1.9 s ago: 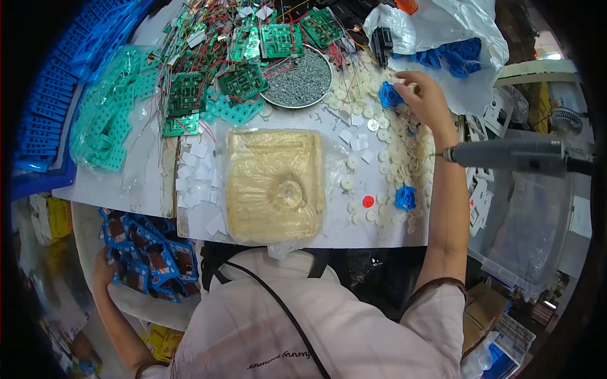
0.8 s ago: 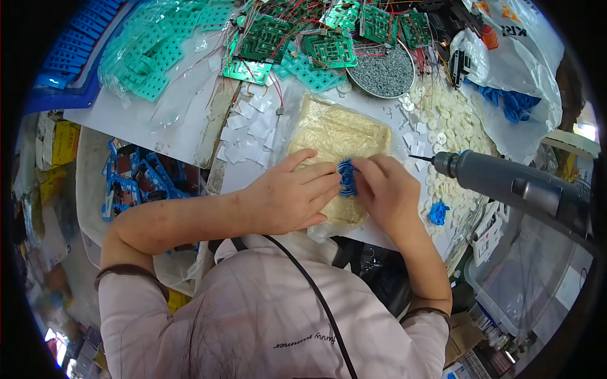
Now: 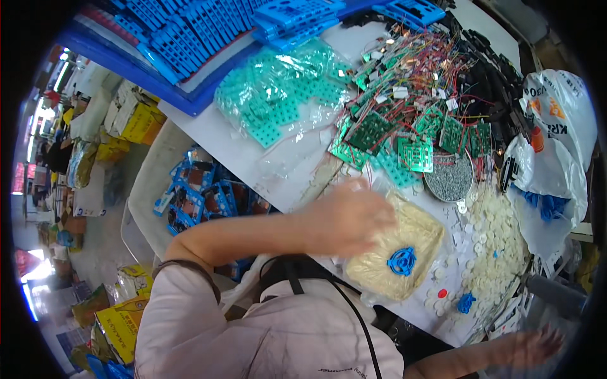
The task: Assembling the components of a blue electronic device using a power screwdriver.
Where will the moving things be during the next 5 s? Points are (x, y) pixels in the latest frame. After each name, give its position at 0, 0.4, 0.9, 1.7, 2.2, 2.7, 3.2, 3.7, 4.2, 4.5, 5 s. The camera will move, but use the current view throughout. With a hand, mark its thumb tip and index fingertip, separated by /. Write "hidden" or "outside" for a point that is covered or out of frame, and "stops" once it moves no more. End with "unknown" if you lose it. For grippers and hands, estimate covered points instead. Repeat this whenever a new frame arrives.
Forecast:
blue plastic panel with keypad holes: (299, 15) (307, 10) (400, 126) (376, 202) (405, 211) (418, 191) (387, 179) (397, 208) (414, 251) (392, 220) (408, 248)
white printed faceplate: hidden hidden hidden (509, 333) (504, 356) (421, 235) (358, 191) (368, 231) (388, 275) (366, 243) (370, 245)
gray power screwdriver: (558, 294) (547, 298) (532, 286) stops
left hand: (369, 247)/(389, 225) (293, 23)/(282, 14) (343, 142)/(353, 123) (349, 224)/(359, 192) (379, 261)/(379, 205) (321, 229)/(346, 211) (326, 203)/(341, 178) (337, 245)/(354, 209) (346, 273)/(361, 236) (319, 213)/(324, 170) (337, 229)/(336, 174)
right hand: (545, 330)/(560, 328) (527, 283)/(541, 254) (493, 358)/(538, 336) (495, 326)/(510, 325) (507, 374)/(520, 371) (371, 300)/(398, 271) (456, 373)/outside (449, 373)/outside (401, 324)/(436, 276) (395, 286)/(418, 243) (427, 275)/(420, 246)

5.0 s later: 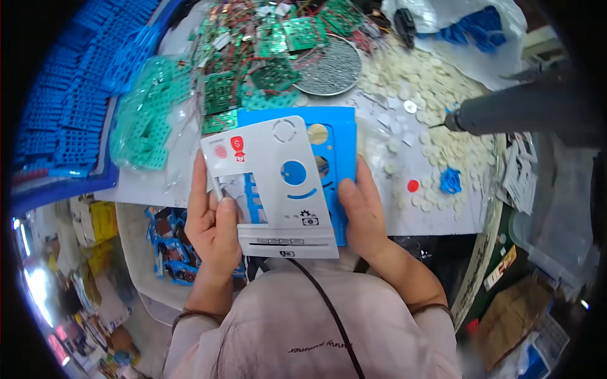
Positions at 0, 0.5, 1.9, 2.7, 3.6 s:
blue plastic panel with keypad holes: (318, 166) (296, 172) (264, 160) (294, 162) (302, 230)
white printed faceplate: (272, 189) (281, 192) (254, 180) (282, 188) (295, 228)
left hand: (226, 197)/(193, 154) (243, 199)/(221, 155) (205, 192)/(202, 160) (207, 160)/(237, 159) (242, 171)/(269, 158)
right hand: (343, 182)/(327, 156) (334, 183)/(316, 158) (303, 243)/(289, 192) (319, 245)/(313, 198) (364, 190)/(362, 166)

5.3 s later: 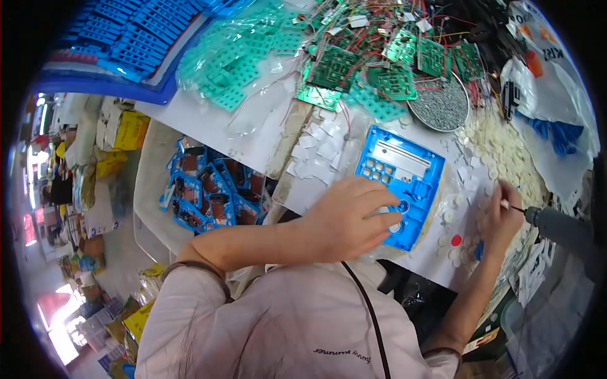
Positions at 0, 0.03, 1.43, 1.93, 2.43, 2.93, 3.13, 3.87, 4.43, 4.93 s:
gray power screwdriver: (569, 232) (569, 232) (569, 232) (569, 232) (549, 223) (549, 228) (551, 259) (547, 266) (544, 247) (512, 269)
small white plastic gear: (505, 203) (503, 203) (401, 203) (406, 207) stops
left hand: (385, 239)/(398, 219) (388, 242)/(398, 223) (376, 223)/(398, 210) (377, 224)/(402, 213) (376, 220)/(400, 211) (374, 216)/(397, 208) (376, 219)/(398, 210) (412, 98)/(409, 91) (441, 142)/(437, 135) (401, 221)/(406, 218)
right hand: (494, 186)/(494, 182) (487, 197)/(486, 191) (413, 205)/(425, 204) (479, 238)/(488, 236) unknown

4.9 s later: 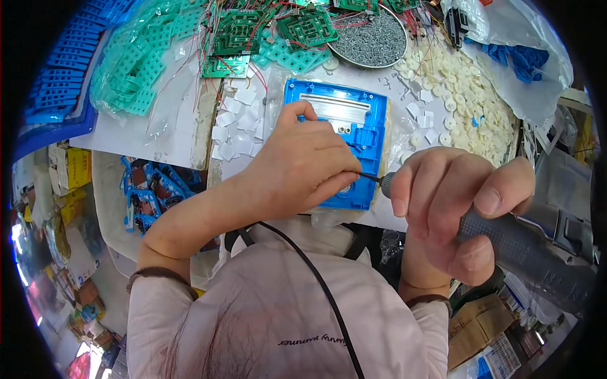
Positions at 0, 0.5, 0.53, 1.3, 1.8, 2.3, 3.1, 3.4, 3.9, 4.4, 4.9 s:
gray power screwdriver: (503, 242) (492, 225) (489, 224) (540, 219) (550, 197) (554, 199) (554, 158) stops
green rubber keypad: hidden hidden hidden hidden hidden (163, 41) (269, 199) (286, 214) (325, 181) (310, 140) (304, 141)
left hand: (347, 179)/(351, 175) (334, 197)/(343, 170) (332, 196)/(342, 169) (309, 138)/(309, 129) (189, 41)/(195, 15) (162, 60)/(163, 46) (256, 215)/(249, 221) (274, 224)/(265, 215) (261, 171)/(259, 148) (280, 172)/(292, 158) (275, 151)/(276, 136)
right hand: (468, 273)/(497, 196) (426, 219)/(443, 164) (422, 214)/(438, 162) (497, 210)/(510, 150) (505, 180)/(513, 130) (515, 172)/(523, 132) (290, 200)/(291, 163) (311, 214)/(305, 204) (342, 172)/(342, 156) (316, 130)/(314, 108) (313, 173)/(309, 128)

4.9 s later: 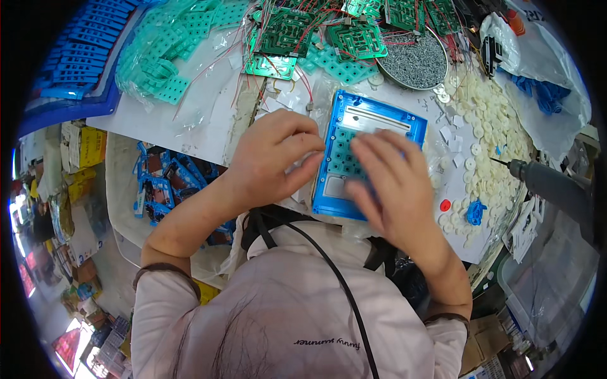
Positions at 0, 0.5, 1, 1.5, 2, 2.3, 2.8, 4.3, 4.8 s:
green rubber keypad: (347, 153) (338, 150) (329, 152) (327, 145) (330, 149) (341, 150) (353, 156) stops
green and brown circuit board with wires: (404, 13) (404, 13) (404, 13) (404, 13) (404, 13) (404, 13) (404, 13) (321, 174) (286, 141)
left hand: (316, 159)/(322, 146) (318, 166)/(324, 156) (330, 186)/(339, 172) (328, 187)/(339, 173) (324, 189)/(336, 172) (305, 128)/(322, 102) (372, 29)/(370, 21) (292, 186)/(297, 119) (262, 150)/(263, 111)
right hand: (351, 186)/(355, 142) (360, 157)/(358, 130) (372, 160)/(369, 149) (371, 162)/(370, 131) (341, 210)/(352, 143) (343, 229)/(351, 163) (345, 233)/(354, 169) (339, 205)/(344, 199) (380, 197)/(377, 197)

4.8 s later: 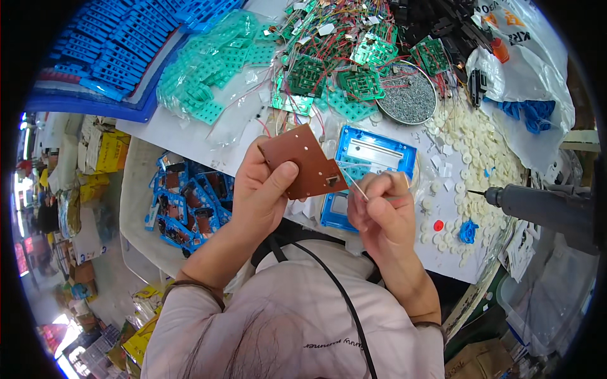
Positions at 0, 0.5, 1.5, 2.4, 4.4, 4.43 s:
green and brown circuit board with wires: (302, 163) (304, 181) (265, 229) (300, 271) (356, 173) (357, 173)
left hand: (285, 165)/(286, 137) (296, 186)/(285, 164) (265, 228)/(268, 220) (296, 275)/(302, 265) (331, 219)/(348, 193) (330, 215)/(347, 192)
right hand: (373, 201)/(371, 204) (387, 160)/(368, 161) (369, 212)/(363, 192) (419, 316)/(418, 274) (346, 229)/(358, 186) (346, 229)/(359, 186)

